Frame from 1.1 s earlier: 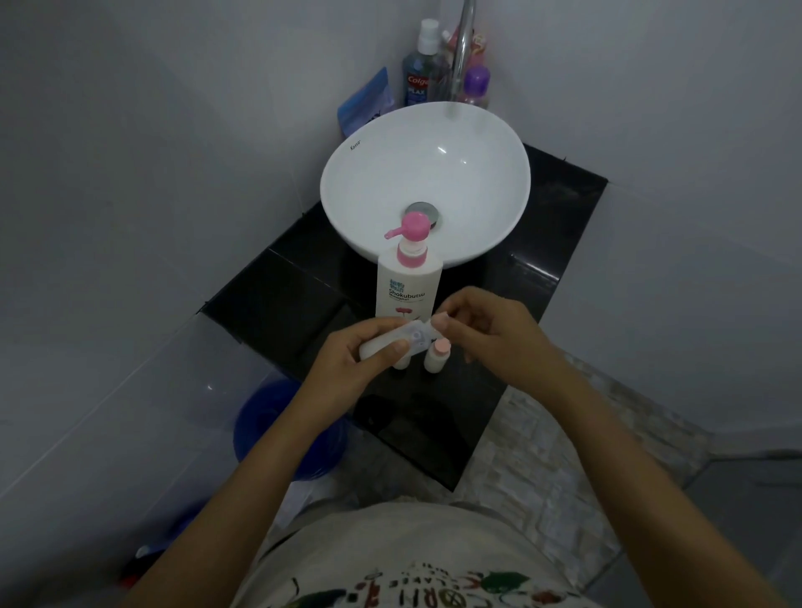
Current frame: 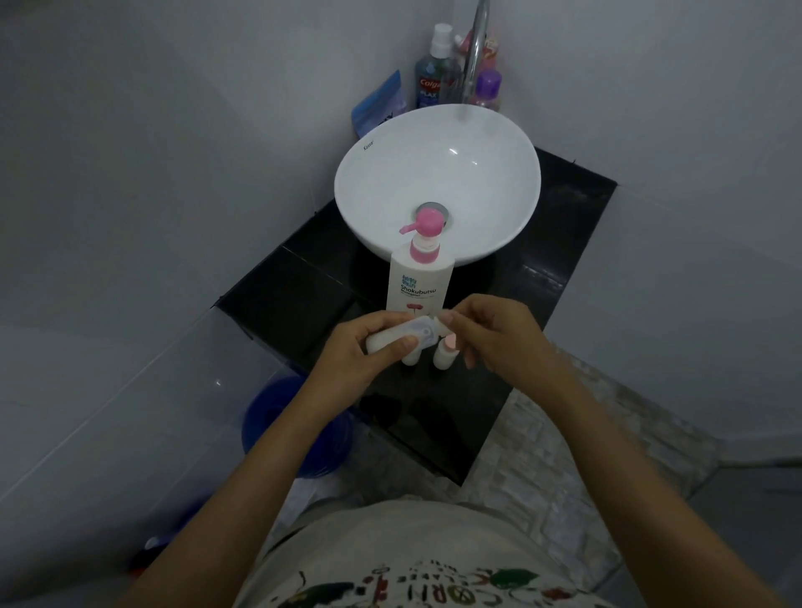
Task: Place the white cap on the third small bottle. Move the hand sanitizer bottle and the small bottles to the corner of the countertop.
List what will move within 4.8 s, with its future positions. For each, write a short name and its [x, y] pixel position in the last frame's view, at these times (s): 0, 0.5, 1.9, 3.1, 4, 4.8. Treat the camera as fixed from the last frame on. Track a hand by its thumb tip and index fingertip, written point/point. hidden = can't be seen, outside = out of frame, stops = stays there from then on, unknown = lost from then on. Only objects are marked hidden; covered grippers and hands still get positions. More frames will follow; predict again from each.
white pump bottle with pink pump: [420, 278] [420, 278] [420, 278] [419, 278] [241, 233] [231, 234]
small bottle with white cap: [407, 333] [408, 328] [381, 342] stops
left hand: [412, 338]/[420, 316] [411, 331]/[419, 312] [388, 355]/[383, 331] [403, 299]/[402, 270] [247, 259]/[223, 247] [237, 259]/[211, 248]
right hand: [440, 312]/[444, 326] [444, 313]/[436, 306] [449, 336]/[454, 328] [431, 303]/[433, 283] [265, 246]/[257, 232] [261, 241]/[265, 217]

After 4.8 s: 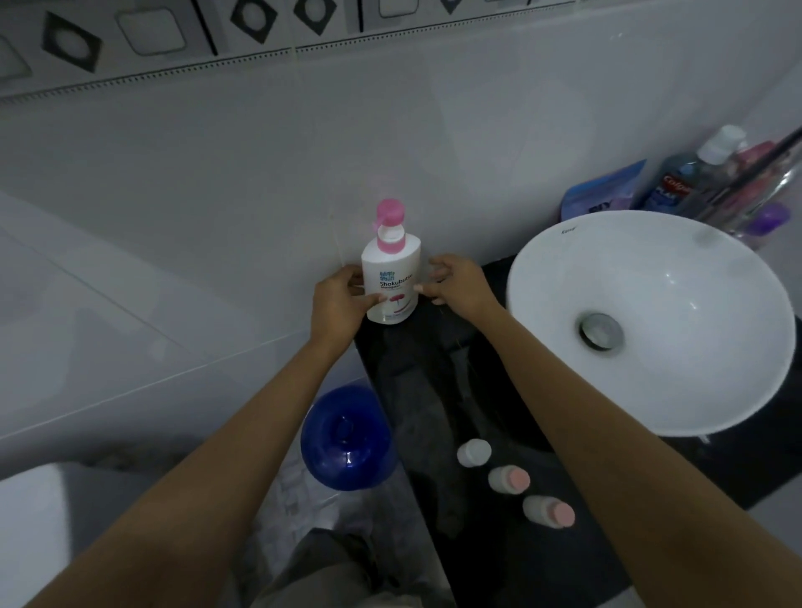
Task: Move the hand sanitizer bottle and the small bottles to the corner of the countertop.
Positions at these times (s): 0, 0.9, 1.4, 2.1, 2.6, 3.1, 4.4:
small bottle with white cap: [474, 453] [473, 453] [432, 405] [382, 332] stops
small bottle with pink cap: [508, 480] [508, 479] [481, 439] [409, 327] stops
small bottle with pink cap: [548, 511] [548, 511] [548, 511] [548, 511] [548, 511] [548, 511] [435, 319]
left hand: [385, 296]/[368, 274] [467, 476]/[483, 442] [432, 420]/[434, 394] [386, 345]/[380, 331] [386, 351]/[374, 328] [433, 460]/[436, 429] [424, 482]/[434, 438]
right hand: [414, 289]/[428, 263] [500, 491]/[515, 467] [475, 448]/[492, 434] [405, 329]/[414, 322] [411, 333]/[416, 317] [546, 479]/[567, 454] [431, 327]/[442, 325]

